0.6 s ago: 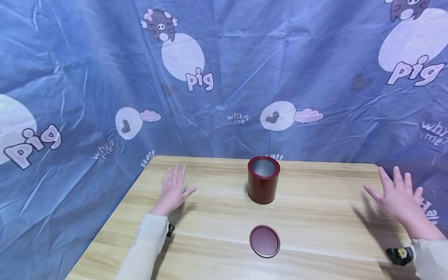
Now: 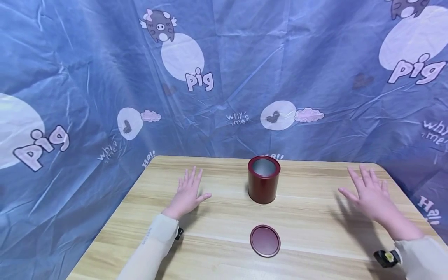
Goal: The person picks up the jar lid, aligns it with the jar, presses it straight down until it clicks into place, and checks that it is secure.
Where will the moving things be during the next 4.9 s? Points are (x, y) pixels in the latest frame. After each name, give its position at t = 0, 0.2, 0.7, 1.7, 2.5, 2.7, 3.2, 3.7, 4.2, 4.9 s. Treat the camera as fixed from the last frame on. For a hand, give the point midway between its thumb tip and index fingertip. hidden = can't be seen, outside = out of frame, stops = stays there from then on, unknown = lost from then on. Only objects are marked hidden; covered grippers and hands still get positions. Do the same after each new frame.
round dark red jar lid: (265, 241) (265, 241) (265, 241) (265, 241) (265, 241) (265, 241) (266, 243) (266, 243) (267, 238) (269, 198)
left hand: (209, 183) (215, 185) (232, 197) (261, 228) (262, 241) (262, 244) (264, 245) (265, 244) (265, 238) (267, 198)
right hand: (352, 177) (341, 180) (316, 195) (283, 232) (278, 243) (278, 245) (277, 246) (278, 246) (278, 239) (283, 199)

